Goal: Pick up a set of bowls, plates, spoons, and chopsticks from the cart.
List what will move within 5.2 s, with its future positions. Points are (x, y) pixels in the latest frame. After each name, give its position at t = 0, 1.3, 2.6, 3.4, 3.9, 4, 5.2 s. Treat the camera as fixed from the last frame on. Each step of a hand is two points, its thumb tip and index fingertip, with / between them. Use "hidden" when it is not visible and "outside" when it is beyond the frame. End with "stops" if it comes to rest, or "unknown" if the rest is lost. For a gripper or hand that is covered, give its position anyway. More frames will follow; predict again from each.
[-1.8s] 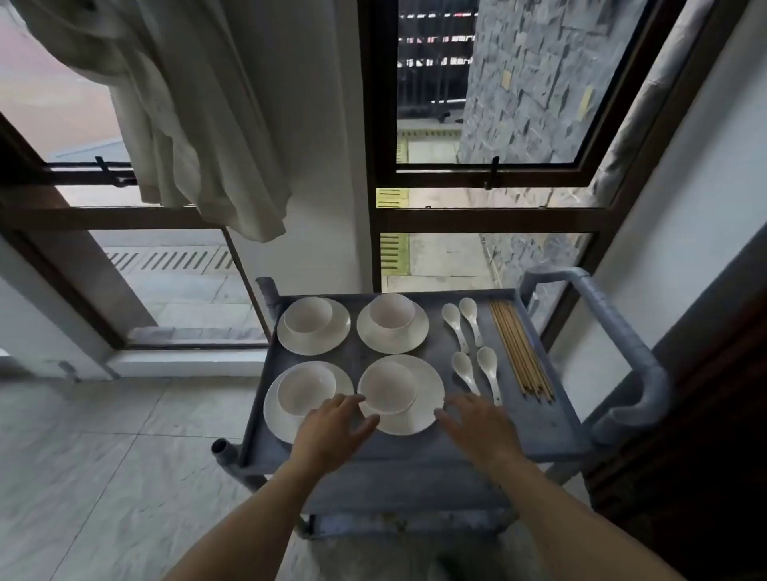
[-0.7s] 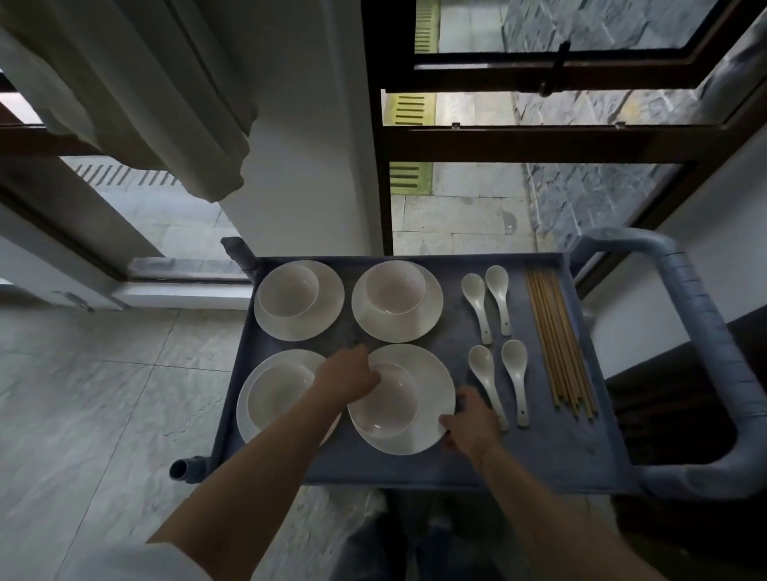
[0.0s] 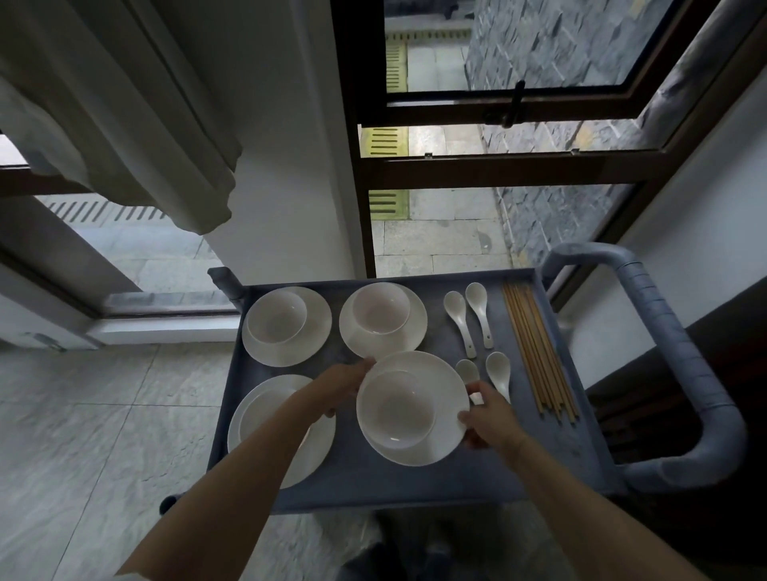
white plate: (412, 407) (397, 423) (418, 399) (411, 393) (426, 383) (436, 381) outside
white bowl: (395, 409) (382, 431) (401, 408) (396, 402) (412, 390) (421, 386) outside
white ceramic spoon: (500, 376) (499, 374) (520, 354) (510, 347) (535, 324) (541, 332) outside
pair of wooden chopsticks: hidden hidden hidden (506, 319) (534, 289) (529, 293) outside
left hand: (376, 362)/(370, 382) (350, 428)/(350, 419) (370, 408)/(375, 393) (367, 400)/(369, 389) (379, 389)/(383, 379) (387, 387)/(390, 376) (542, 546)/(557, 550)
right hand: (465, 415)/(460, 395) (478, 396)/(482, 394) (532, 366)/(533, 371) (513, 357)/(530, 357) (534, 334)/(540, 339) (533, 339)/(529, 347) outside

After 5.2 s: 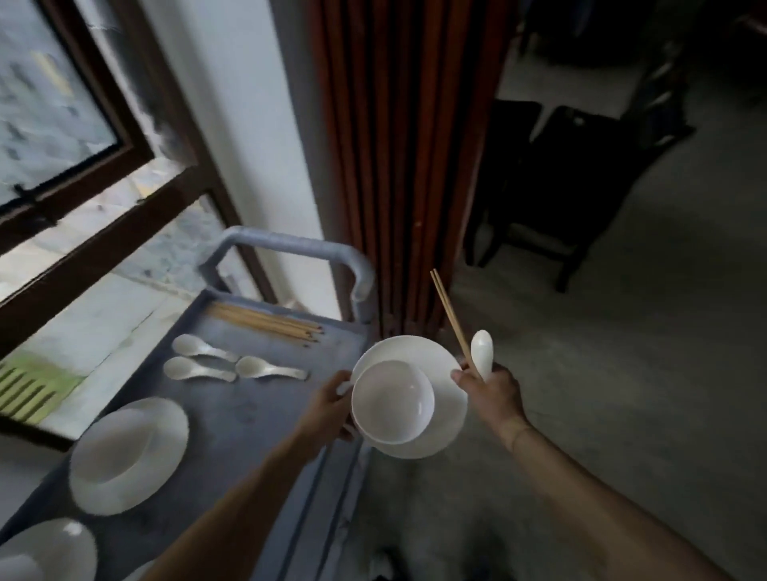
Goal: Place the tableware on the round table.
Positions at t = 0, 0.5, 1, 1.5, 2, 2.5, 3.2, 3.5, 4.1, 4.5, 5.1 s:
white plate: (409, 397) (637, 479) outside outside hidden hidden hidden hidden hidden hidden hidden
white bowl: (392, 401) (607, 468) outside outside hidden hidden hidden hidden hidden hidden hidden
white ceramic spoon: (482, 355) (754, 481) outside hidden hidden hidden hidden hidden hidden hidden hidden
pair of wooden chopsticks: (454, 325) (743, 428) outside hidden hidden hidden hidden hidden hidden hidden hidden
left hand: (356, 393)/(363, 384) (570, 442)/(595, 434) outside outside unknown
right hand: (454, 370)/(457, 372) (725, 492)/(735, 500) outside unknown

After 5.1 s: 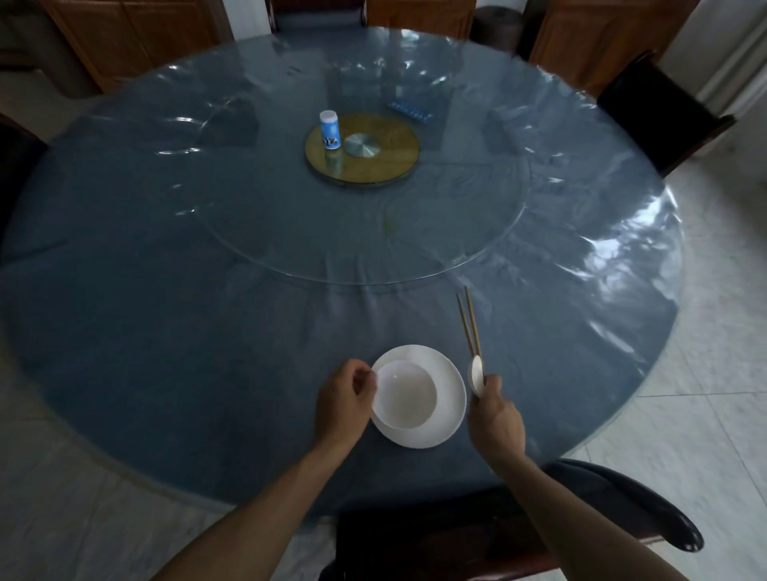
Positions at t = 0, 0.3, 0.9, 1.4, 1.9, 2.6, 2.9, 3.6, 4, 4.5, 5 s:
white ceramic spoon: (477, 376) (448, 393) (405, 396) (400, 399) (415, 401) stops
pair of wooden chopsticks: (471, 335) (443, 349) (439, 355) (422, 357) (461, 344) (452, 378) (451, 385) (450, 388) (451, 388) (453, 392) (462, 417)
left hand: (378, 380)/(377, 381) (458, 412)/(455, 426) (412, 409)/(421, 413) (427, 410)/(431, 417) (434, 425)/(441, 438) (479, 460)/(484, 465) (476, 459)/(478, 468) (460, 443)/(470, 457) (460, 441)/(464, 455) (461, 443)/(454, 452) (354, 457)/(346, 460)
right hand: (476, 396)/(482, 397) (455, 411)/(464, 403) (447, 405)/(455, 411) (434, 402)/(441, 408) (470, 382)/(482, 402) (456, 415)/(458, 433) (461, 435)/(466, 448) (459, 437)/(461, 437) (458, 438)/(462, 439) (465, 432)/(466, 435) (424, 384)/(422, 379)

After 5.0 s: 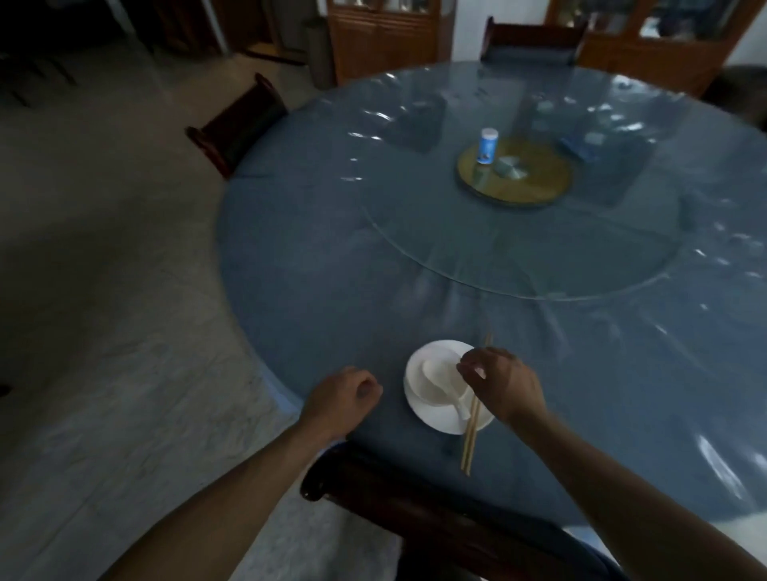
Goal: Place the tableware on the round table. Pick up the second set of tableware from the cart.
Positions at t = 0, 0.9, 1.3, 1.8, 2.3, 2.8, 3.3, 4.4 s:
left hand: (372, 387)/(367, 388) outside outside outside unknown
right hand: (454, 363)/(456, 361) outside outside outside outside unknown

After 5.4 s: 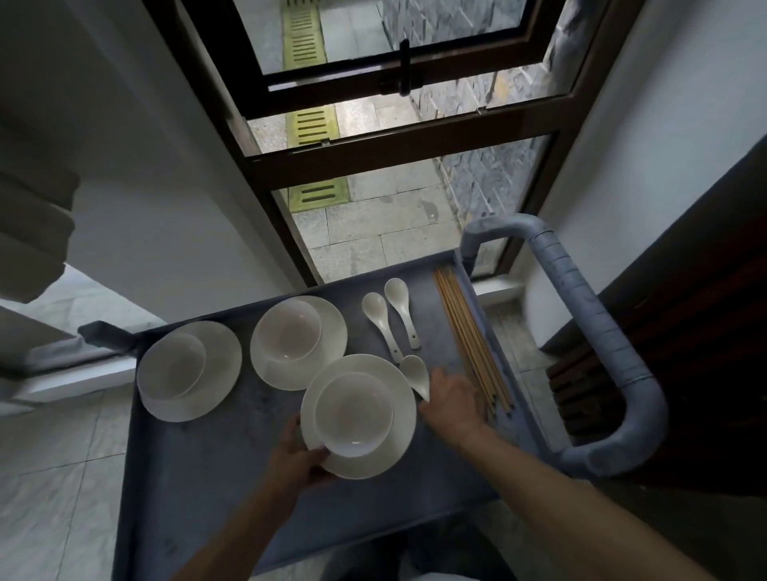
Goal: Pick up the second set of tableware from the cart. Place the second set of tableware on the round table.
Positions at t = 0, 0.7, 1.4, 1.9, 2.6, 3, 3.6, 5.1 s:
white plate: (358, 416) (351, 402) (343, 404) (336, 398) (311, 425) (242, 528) outside hidden
white bowl: (354, 414) (344, 401) (336, 403) (329, 397) (300, 421) (226, 534) outside hidden
white ceramic spoon: (417, 377) (452, 355) (445, 332) (442, 329) (349, 343) (254, 415) outside hidden
pair of wooden chopsticks: hidden hidden (439, 308) (446, 298) (315, 321) (197, 404) outside hidden
left hand: (331, 453)/(315, 414) (321, 441)/(311, 400) (317, 442)/(303, 400) (306, 437)/(294, 396) (287, 469)/(260, 436) outside/(187, 578) outside unknown
right hand: (421, 393)/(433, 384) (466, 362)/(470, 345) (460, 347)/(469, 346) (447, 340)/(458, 340) (338, 372)/(343, 372) (257, 455)/(265, 453) outside unknown

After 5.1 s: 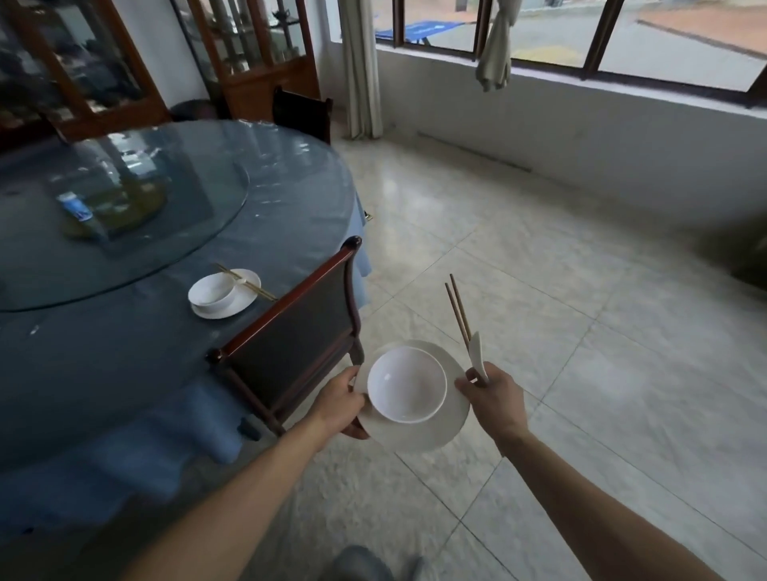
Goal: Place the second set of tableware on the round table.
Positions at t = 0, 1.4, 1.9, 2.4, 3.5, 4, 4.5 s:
white plate: (412, 395) (464, 185) (464, 152) (429, 125) (365, 81) (313, 84) (280, 106)
white bowl: (406, 385) (461, 180) (461, 149) (427, 122) (361, 79) (309, 82) (277, 105)
white ceramic spoon: (477, 357) (498, 165) (490, 132) (450, 110) (372, 63) (313, 67) (271, 90)
pair of wooden chopsticks: (461, 317) (488, 148) (479, 118) (440, 99) (360, 55) (301, 61) (257, 88)
left hand: (371, 395)/(380, 369) (441, 187)/(446, 170) (444, 156)/(444, 144) (412, 130)/(414, 113) (355, 86)/(348, 80) (307, 88)/(297, 85) (280, 111)/(267, 112)
right hand: (462, 379)/(467, 387) (490, 177)/(492, 179) (484, 142)/(485, 143) (446, 119)/(447, 121) (371, 72)/(373, 72) (318, 75)/(319, 75) (277, 97)/(279, 97)

